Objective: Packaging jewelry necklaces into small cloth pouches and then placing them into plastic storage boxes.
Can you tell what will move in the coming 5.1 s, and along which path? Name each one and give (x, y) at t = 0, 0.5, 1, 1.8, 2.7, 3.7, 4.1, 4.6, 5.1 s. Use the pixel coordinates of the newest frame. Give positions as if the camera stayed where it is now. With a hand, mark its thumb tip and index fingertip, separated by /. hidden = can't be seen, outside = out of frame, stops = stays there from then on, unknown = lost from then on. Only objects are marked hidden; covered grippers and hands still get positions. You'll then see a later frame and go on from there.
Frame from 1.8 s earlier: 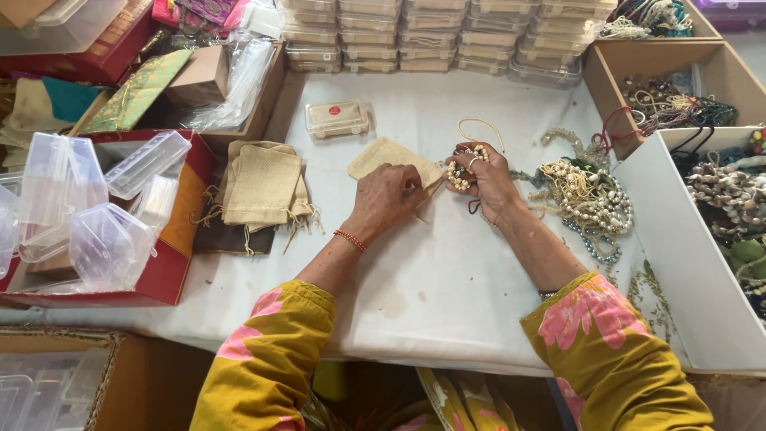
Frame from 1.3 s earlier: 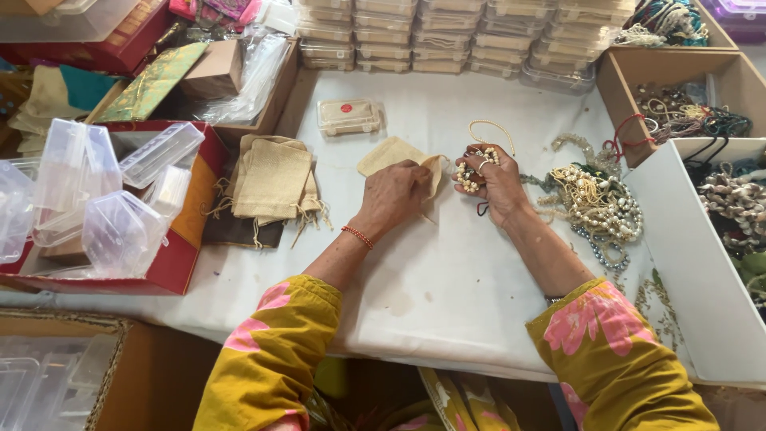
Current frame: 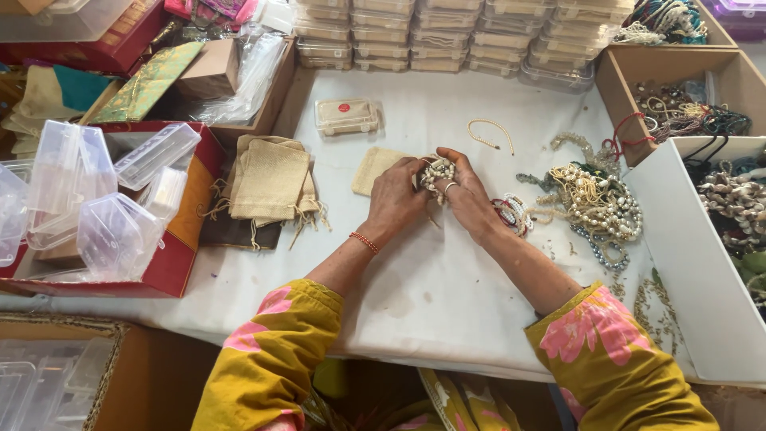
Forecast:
beige cloth drawstring pouch: (383, 171) (384, 167) (387, 161) (405, 153) (402, 153) (419, 157) (440, 165) (428, 173) (449, 163)
left hand: (431, 190)/(432, 163) (428, 191)/(430, 160) (430, 189)/(434, 160) (422, 182)/(421, 149) (429, 184)/(436, 151) (412, 171)/(418, 138) (424, 176)/(439, 149) (404, 166)/(429, 152) (398, 151)/(390, 108)
right hand: (435, 181)/(438, 150) (433, 183)/(443, 148) (445, 188)/(449, 158) (438, 183)/(451, 150) (437, 178)/(439, 166) (435, 182)/(436, 157) (438, 179)/(444, 166) (452, 175)/(454, 139) (470, 144)/(464, 148)

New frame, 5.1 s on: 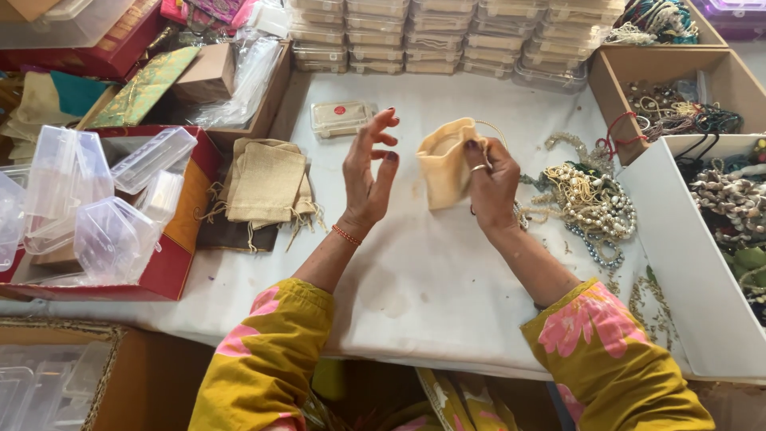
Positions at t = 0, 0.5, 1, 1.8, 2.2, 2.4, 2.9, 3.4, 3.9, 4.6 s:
beige cloth drawstring pouch: (446, 164) (431, 161) (426, 184) (427, 186) (426, 190) (427, 184) (424, 194) (428, 199) (431, 183) (427, 182)
left hand: (395, 153)/(387, 110) (414, 150)/(418, 161) (404, 149)/(410, 174) (413, 162)/(419, 164) (420, 191)/(413, 150) (417, 175)/(415, 139) (394, 179)/(410, 173) (410, 216)/(425, 183) (414, 189)/(423, 171) (424, 181)/(418, 157)
right hand: (467, 145)/(461, 150) (464, 149)/(455, 157) (444, 169)/(437, 166) (444, 171)/(440, 165) (443, 182)/(442, 168) (455, 179)/(450, 163) (452, 183)/(445, 174) (461, 187)/(441, 184) (449, 187)/(439, 164) (441, 170)/(439, 161)

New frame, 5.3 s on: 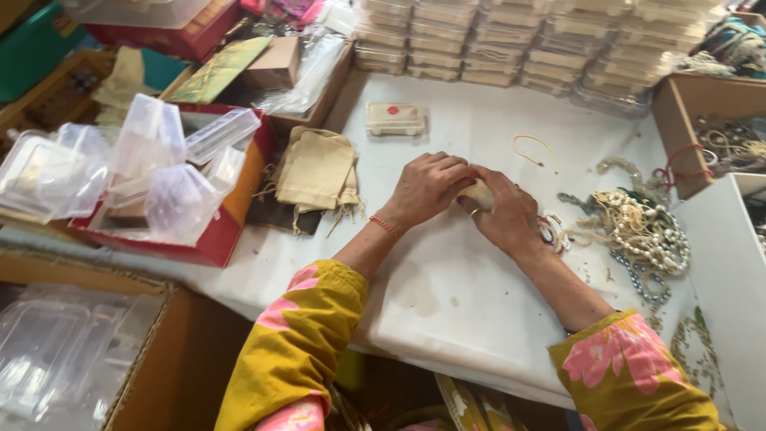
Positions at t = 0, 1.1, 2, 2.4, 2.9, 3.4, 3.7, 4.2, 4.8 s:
beige cloth drawstring pouch: (475, 194) (458, 184) (459, 184) (463, 181) (503, 167) (516, 162) (516, 162) (520, 161) (486, 173)
clear hinged plastic box: (181, 205) (181, 205) (149, 209) (92, 191) (436, 194) (462, 192) (463, 197) (451, 194) (452, 191)
left hand: (468, 183)/(470, 174) (220, 182)/(188, 157) (124, 232)/(99, 222) (60, 259)/(41, 233) (405, 161)/(403, 137) (450, 192)/(458, 152) (446, 216)/(460, 161) (436, 159)/(442, 166) (429, 153)/(439, 152)
right hand: (462, 201)/(474, 168) (465, 195)/(468, 174) (466, 195)/(471, 173) (470, 191)/(475, 171) (503, 169)/(506, 161) (520, 161)/(521, 156) (520, 162)/(521, 156) (521, 162)/(528, 155) (498, 180)/(508, 168)

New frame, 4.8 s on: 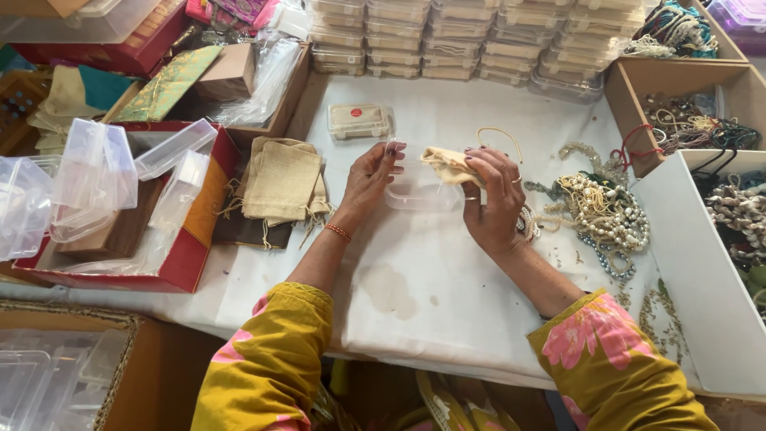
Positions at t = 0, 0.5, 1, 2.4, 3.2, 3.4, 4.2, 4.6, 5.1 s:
beige cloth drawstring pouch: (450, 166) (430, 179) (435, 186) (421, 206) (421, 207) (430, 206) (430, 206) (433, 206) (428, 201)
clear hinged plastic box: (423, 186) (426, 185) (432, 188) (426, 198) (426, 199) (430, 199) (430, 201) (433, 204) (430, 198)
left hand: (394, 151)/(404, 148) (402, 154)/(415, 147) (411, 155)/(427, 145) (415, 178)/(419, 148) (404, 190)/(417, 155) (404, 195)/(419, 156) (403, 196)/(417, 171) (424, 201)/(435, 166) (416, 198)/(422, 164)
right hand: (463, 172)/(472, 160) (444, 186)/(443, 168) (444, 189)/(444, 174) (433, 199)/(429, 184) (433, 200)/(429, 190) (468, 167)/(466, 168) (466, 171)/(462, 157) (488, 159)/(468, 156) (476, 173)/(473, 156)

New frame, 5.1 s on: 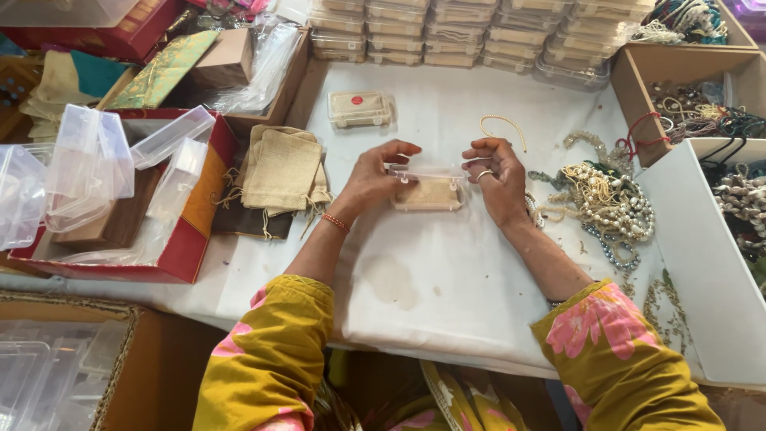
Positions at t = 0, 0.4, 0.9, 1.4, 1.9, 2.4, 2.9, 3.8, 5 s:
beige cloth drawstring pouch: (427, 193) (426, 191) (425, 194) (433, 195) (431, 173) (432, 172) (431, 172) (435, 173) (439, 161)
clear hinged plastic box: (429, 189) (426, 187) (425, 189) (433, 191) (430, 170) (432, 170) (431, 170) (435, 172) (439, 160)
left hand: (415, 189)/(421, 154) (406, 181)/(412, 157) (415, 181)/(418, 161) (420, 217)/(435, 171) (416, 181)/(417, 154) (424, 173)/(424, 153) (426, 176)/(422, 147) (430, 182)/(432, 156) (399, 137)/(403, 121)
right hand: (476, 164)/(473, 147) (469, 189)/(465, 143) (465, 180)/(456, 152) (465, 182)/(449, 162) (463, 161)/(450, 153) (446, 174)/(455, 150) (447, 175)/(456, 154) (445, 178)/(453, 154) (443, 177)/(461, 150)

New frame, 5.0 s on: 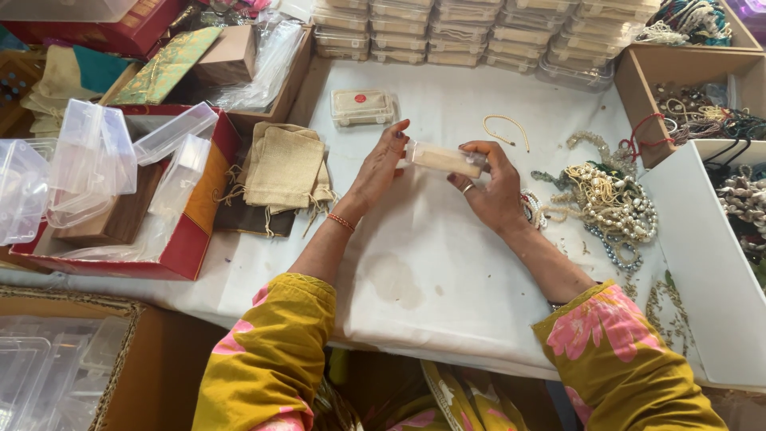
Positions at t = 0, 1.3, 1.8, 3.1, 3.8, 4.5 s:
beige cloth drawstring pouch: (444, 160) (410, 163) (413, 168) (427, 176) (428, 171) (438, 160)
clear hinged plastic box: (444, 159) (410, 162) (413, 167) (427, 175) (428, 170) (438, 158)
left hand: (404, 136)/(408, 120) (380, 142)/(398, 129) (388, 136)/(409, 143) (404, 156)/(413, 155) (407, 148)/(410, 149) (427, 176)/(423, 145)
right hand: (448, 176)/(467, 149) (434, 193)/(441, 150) (435, 188)/(441, 161) (455, 171)/(448, 161) (449, 174)/(447, 156) (476, 150)/(477, 134)

